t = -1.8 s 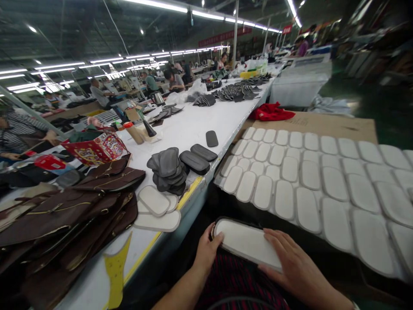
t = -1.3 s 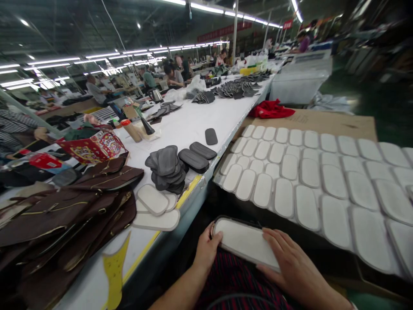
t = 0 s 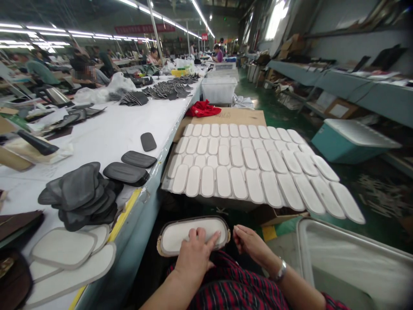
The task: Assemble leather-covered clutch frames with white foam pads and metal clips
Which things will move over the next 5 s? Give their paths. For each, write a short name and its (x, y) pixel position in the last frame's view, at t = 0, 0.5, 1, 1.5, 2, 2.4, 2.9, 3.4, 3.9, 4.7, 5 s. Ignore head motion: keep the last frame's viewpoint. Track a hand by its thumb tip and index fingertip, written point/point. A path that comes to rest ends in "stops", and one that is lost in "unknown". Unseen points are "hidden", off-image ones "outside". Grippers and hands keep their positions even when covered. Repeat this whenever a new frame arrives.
left hand: (213, 268)/(220, 232) (212, 277)/(220, 234) (180, 249)/(178, 224) (163, 237)/(157, 239) (198, 232)/(200, 208) (206, 237)/(212, 222) (174, 238)/(182, 224) (168, 239)/(176, 222) (168, 239)/(175, 224) (202, 258)/(202, 255) (203, 251)/(204, 254)
right hand: (234, 226)/(236, 237) (229, 231)/(231, 236) (222, 230)/(229, 234) (220, 230)/(228, 234) (220, 235)/(215, 211) (221, 248)/(211, 223) (188, 218)/(188, 228) (179, 224)/(180, 229) (174, 224)/(173, 227) (218, 252)/(217, 257) (217, 246)/(214, 248)

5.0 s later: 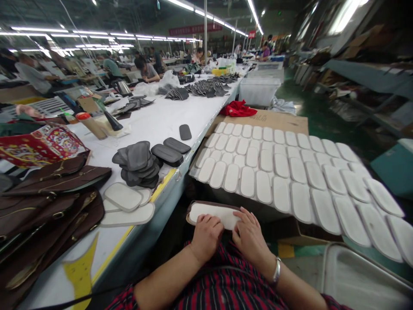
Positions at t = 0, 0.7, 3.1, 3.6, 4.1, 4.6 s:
yellow forked plastic tool: (81, 276) (81, 276) (130, 218) (285, 212) (264, 224) (257, 217)
left hand: (224, 229)/(223, 232) (198, 227)/(190, 202) (98, 258)/(88, 250) (226, 242)/(218, 208) (242, 244)/(239, 206) (238, 243)/(238, 202)
right hand: (237, 229)/(233, 231) (205, 233)/(205, 198) (168, 246)/(163, 222) (275, 218)/(267, 204) (251, 210)/(255, 218) (246, 203)/(249, 211)

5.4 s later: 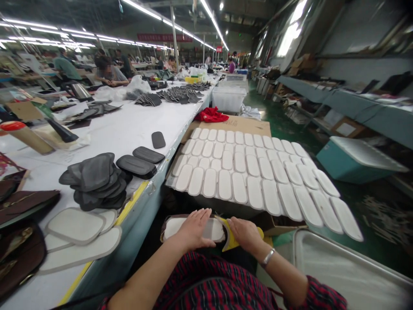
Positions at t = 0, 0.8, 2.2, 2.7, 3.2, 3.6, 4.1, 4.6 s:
yellow forked plastic tool: (237, 234) (238, 234) hidden (249, 211) (245, 214) (253, 247) (241, 245) (240, 243)
left hand: (212, 247)/(211, 211) (222, 256)/(217, 206) (223, 245)/(226, 250) (222, 242)/(225, 246) (220, 240)/(223, 245) (220, 246)/(215, 212) (225, 264)/(221, 214) (224, 254)/(219, 209)

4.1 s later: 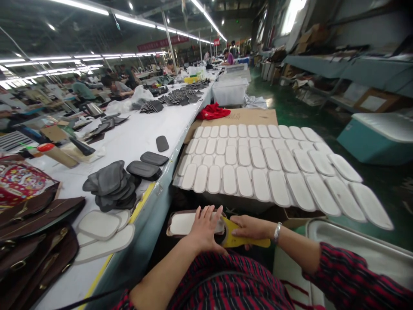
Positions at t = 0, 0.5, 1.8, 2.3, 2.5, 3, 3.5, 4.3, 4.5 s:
yellow forked plastic tool: (241, 236) (240, 234) (256, 226) (236, 240) (225, 228) (201, 205) (179, 204) (198, 208) (221, 213)
left hand: (226, 255)/(221, 208) (225, 245)/(219, 203) (214, 240)/(213, 205) (220, 238)/(214, 206) (207, 232)/(203, 205) (159, 217)/(175, 212) (158, 220)/(179, 218) (170, 217)/(178, 211) (175, 214)/(182, 212)
right hand: (232, 235)/(232, 231) (228, 230)/(230, 229) (244, 220)/(244, 221) (232, 241)/(230, 236) unknown

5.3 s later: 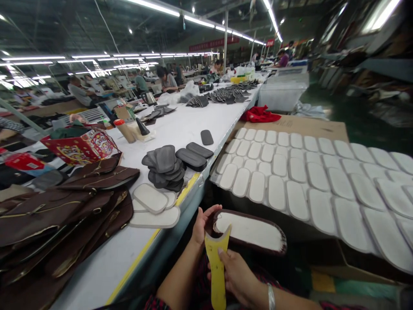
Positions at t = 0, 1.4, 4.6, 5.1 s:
oval clutch frame with white foam pad: (248, 231) (282, 247) hidden hidden
yellow forked plastic tool: (217, 263) (251, 269) hidden (126, 262)
brown oval leather piece: hidden hidden (2, 139) (84, 154)
left hand: (202, 207)/(219, 207) (223, 206)/(231, 210) outside unknown
right hand: (216, 245)/(215, 255) (265, 270)/(260, 272) unknown

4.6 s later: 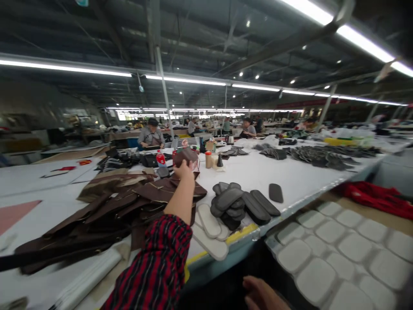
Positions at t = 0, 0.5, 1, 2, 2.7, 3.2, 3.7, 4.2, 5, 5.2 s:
brown oval leather piece: (185, 158) (219, 183) (337, 267) outside outside stops

